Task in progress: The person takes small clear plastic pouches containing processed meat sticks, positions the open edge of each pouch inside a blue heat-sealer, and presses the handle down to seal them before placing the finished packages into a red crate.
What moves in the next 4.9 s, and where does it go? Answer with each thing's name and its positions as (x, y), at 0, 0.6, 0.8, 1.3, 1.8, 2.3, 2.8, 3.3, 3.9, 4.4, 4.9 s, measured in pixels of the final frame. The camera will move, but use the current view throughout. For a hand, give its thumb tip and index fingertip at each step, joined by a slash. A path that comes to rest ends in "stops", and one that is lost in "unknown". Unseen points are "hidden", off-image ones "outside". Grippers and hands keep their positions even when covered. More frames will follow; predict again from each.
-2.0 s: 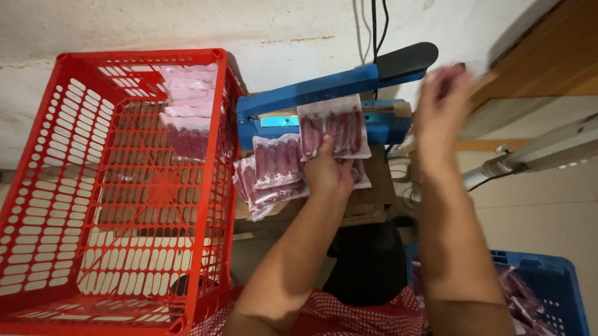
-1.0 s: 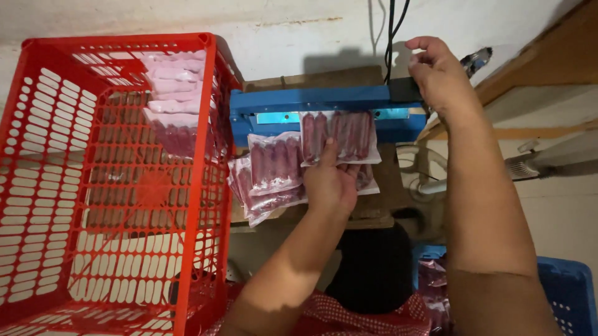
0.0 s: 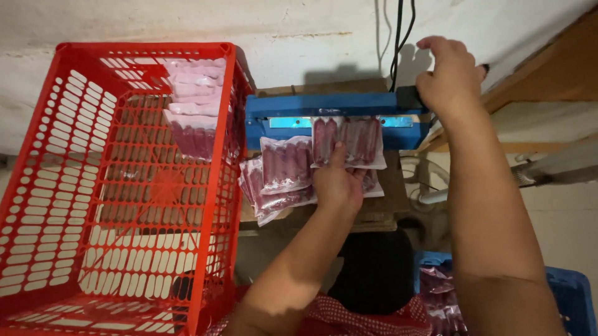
blue heat-sealer lever with black grip: (348, 102) (350, 103) (360, 101) (346, 115) stops
clear pouch of meat sticks: (348, 141) (349, 140) (347, 138) (327, 165) (298, 170) (295, 162) (308, 177) (326, 188) outside hidden hidden
stack of meat stick pouches: (292, 180) (292, 180) (292, 180) (292, 180) (321, 184) (321, 186) (322, 201) (345, 216) outside outside outside
left hand: (342, 143)/(341, 141) (342, 140)/(343, 141) (342, 140)/(336, 136) (332, 165)/(316, 155) (294, 175)/(272, 175) (277, 168)/(258, 162) (287, 179)/(277, 168) (302, 197)/(291, 185) outside (553, 274)/(535, 241) (423, 252)/(429, 237)
right hand: (431, 79)/(421, 46) (433, 69)/(427, 51) (427, 59)/(426, 62) (363, 153)/(360, 148) (351, 157)/(362, 151) (326, 181)/(353, 154) (333, 209)/(351, 179) (370, 232)/(367, 201) outside outside (469, 333)/(515, 325)

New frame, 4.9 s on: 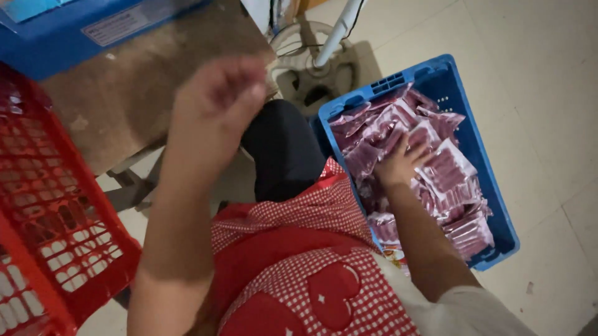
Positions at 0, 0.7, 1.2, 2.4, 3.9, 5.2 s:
clear pouch of meat sticks: outside outside outside outside (179, 28) outside
left hand: (260, 91)/(262, 71) (175, 262)/(185, 225) outside outside (189, 100)/(172, 60) (125, 2)/outside
right hand: (379, 159)/(408, 132) (382, 157)/(372, 144) (259, 153)/(269, 109) outside outside outside

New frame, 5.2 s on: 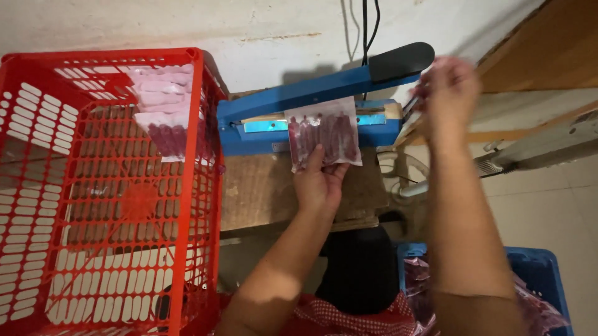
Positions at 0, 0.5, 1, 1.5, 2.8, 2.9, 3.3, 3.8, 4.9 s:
blue heat-sealer lever with black grip: (327, 87) (329, 93) (322, 104) (324, 96) (323, 102) (325, 99) (328, 84) stops
clear pouch of meat sticks: (323, 133) (322, 139) (323, 145) (321, 140) (321, 143) (321, 142) (317, 144) (287, 192) (287, 192)
left hand: (323, 148)/(312, 138) (321, 148)/(309, 139) (319, 150)/(308, 140) (317, 150)/(309, 142) (317, 150)/(309, 143) (318, 150)/(311, 142) (315, 157)/(308, 153) (290, 228)/(293, 232) (163, 135)/(147, 135)
right hand: (443, 60)/(434, 61) (388, 52)/(402, 36) (387, 80)/(379, 59) (388, 59)/(392, 41) (391, 73)/(383, 50) (388, 53)/(389, 42) (438, 77)/(432, 64) (343, 173)/(347, 160) (331, 177)/(340, 167)

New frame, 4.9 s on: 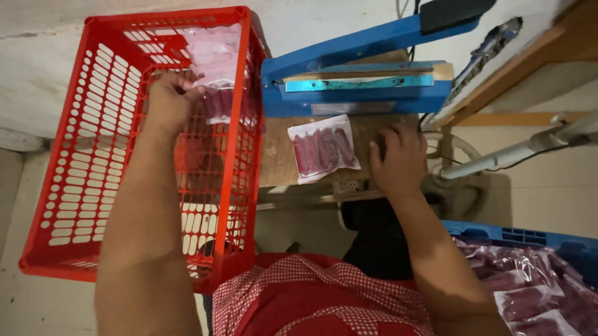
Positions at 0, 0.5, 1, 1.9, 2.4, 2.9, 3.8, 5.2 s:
blue heat-sealer lever with black grip: (376, 40) (376, 40) (376, 40) (376, 40) (376, 40) (381, 39) (371, 63) (372, 62)
clear pouch of meat sticks: (219, 100) (259, 99) (348, 146) (351, 129) (349, 96) (349, 99) (348, 107) (349, 108)
left hand: (215, 90)/(201, 90) (211, 48)/(177, 40) (318, 151)/(283, 111) (336, 144)/(328, 149) (334, 103)/(327, 107) (334, 113)/(333, 107) (333, 115)/(333, 104) (335, 115)/(337, 103)
right hand: (371, 141)/(382, 131) (347, 143)/(353, 100) (378, 130)/(359, 130) (373, 96)/(376, 103) (401, 54)/(399, 66) outside (432, 28)/(438, 2) (444, 28)/outside

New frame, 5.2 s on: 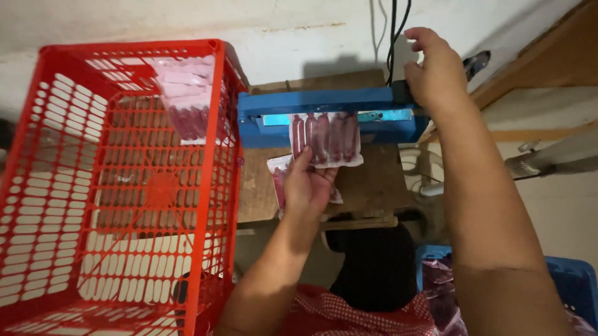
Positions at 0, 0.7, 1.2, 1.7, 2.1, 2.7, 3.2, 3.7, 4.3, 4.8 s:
blue heat-sealer lever with black grip: (346, 97) (351, 85) stops
clear pouch of meat sticks: (325, 138) (321, 128) (308, 169) (319, 172) stops
clear pouch of meat sticks: (189, 119) (189, 119) (189, 119) (189, 119) (193, 120) (158, 117) (285, 308) (363, 282) (353, 283) (380, 245)
left hand: (310, 149)/(313, 136) (310, 140)/(305, 144) (300, 203)/(256, 184) (166, 141)/(154, 129) (191, 125)/(171, 120) (154, 131)/(152, 115) (282, 317)/(275, 322) (353, 284)/(343, 262) (337, 277)/(330, 273) (340, 254)/(341, 228)
right hand: (414, 66)/(409, 36) (365, 145)/(376, 129) (327, 178)/(338, 157) (345, 179)/(350, 167) (343, 170)/(351, 159) (345, 174)/(351, 162) (386, 219)/(383, 201) (382, 284)/(378, 273) (388, 267)/(379, 260) (420, 237)/(411, 227)

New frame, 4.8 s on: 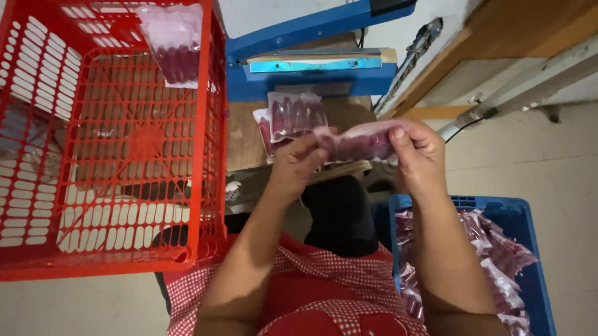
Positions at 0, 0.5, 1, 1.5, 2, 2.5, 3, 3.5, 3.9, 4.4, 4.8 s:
blue heat-sealer lever with black grip: (327, 22) (327, 22) (327, 22) (327, 22) (327, 22) (331, 31) (324, 49) (331, 26) (330, 32) (324, 46) (323, 37)
clear pouch of meat sticks: (362, 144) (362, 122) (327, 91) (317, 70) (319, 69) (318, 75) (318, 79) (316, 74) (316, 76) stops
left hand: (329, 150)/(329, 129) (340, 146)/(335, 125) (309, 95)/(304, 99) (299, 71)/(292, 80) (300, 73)/(298, 76) (299, 76)/(297, 77) (297, 75)/(297, 76) (298, 75)/(294, 77) (297, 77)/(293, 78) (297, 78)/(296, 77) (297, 79)/(292, 81)
right hand: (394, 128)/(387, 124) (399, 105)/(391, 105) (350, 61)/(350, 71) (344, 56)/(353, 44) outside outside (400, 16)/outside outside outside (387, 5)/outside outside

